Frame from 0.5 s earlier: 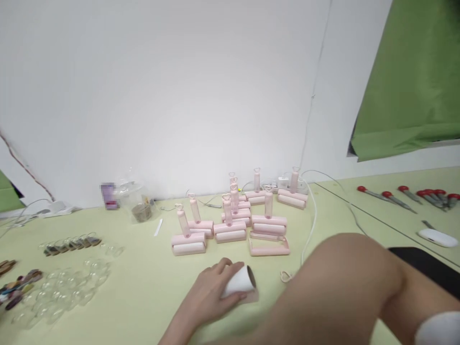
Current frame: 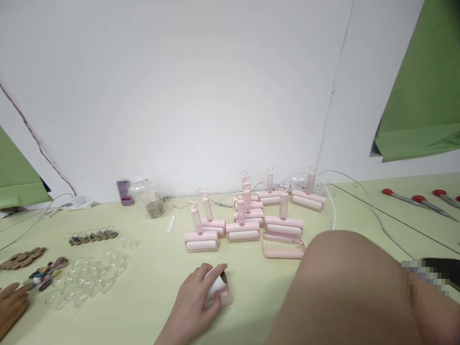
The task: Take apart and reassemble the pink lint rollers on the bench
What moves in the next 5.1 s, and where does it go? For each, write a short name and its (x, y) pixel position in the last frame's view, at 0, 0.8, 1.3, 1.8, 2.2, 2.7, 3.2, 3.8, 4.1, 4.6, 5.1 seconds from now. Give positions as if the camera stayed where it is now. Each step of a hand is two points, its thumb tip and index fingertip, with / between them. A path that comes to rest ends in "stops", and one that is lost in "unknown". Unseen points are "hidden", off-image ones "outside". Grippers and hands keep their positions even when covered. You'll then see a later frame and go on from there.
white lint roll in clear cover: (216, 287) (158, 265) stops
pink lint roller frame: (201, 237) (204, 237) (240, 299) (241, 278) (247, 306) (246, 277) (242, 240) (251, 280) (246, 274) (238, 248) (244, 251)
white lint roll: (201, 245) (205, 245) (230, 304) (231, 281) (239, 314) (245, 289) (242, 253) (238, 282) (234, 276) (230, 261) (236, 266)
translucent pink roller handle: (197, 221) (198, 221) (240, 259) (270, 286) (242, 263) (244, 260) (272, 232) (280, 264) (293, 229) (275, 239) (275, 239)
pink handle cap with loop: (194, 208) (195, 208) (244, 242) (294, 279) (289, 234) (275, 236) (275, 236) (275, 236) (275, 236) hidden hidden
thin metal prying tool: hidden (249, 251) (275, 250) (277, 286) (296, 230) hidden hidden hidden hidden (266, 249) (261, 263)
clear roller cover: (201, 249) (204, 250) (214, 265) (228, 288) (245, 314) (244, 291) (241, 258) (223, 242) stops
left hand: (216, 296)/(227, 269) (200, 240)/(196, 222) (241, 267)/(247, 263) (271, 302)/(268, 305) (251, 272)/(244, 273) (243, 291)/(239, 248) (238, 263)/(222, 235) (253, 270)/(252, 274) (245, 262)/(242, 262) (239, 260)/(236, 254) (242, 265)/(241, 258)

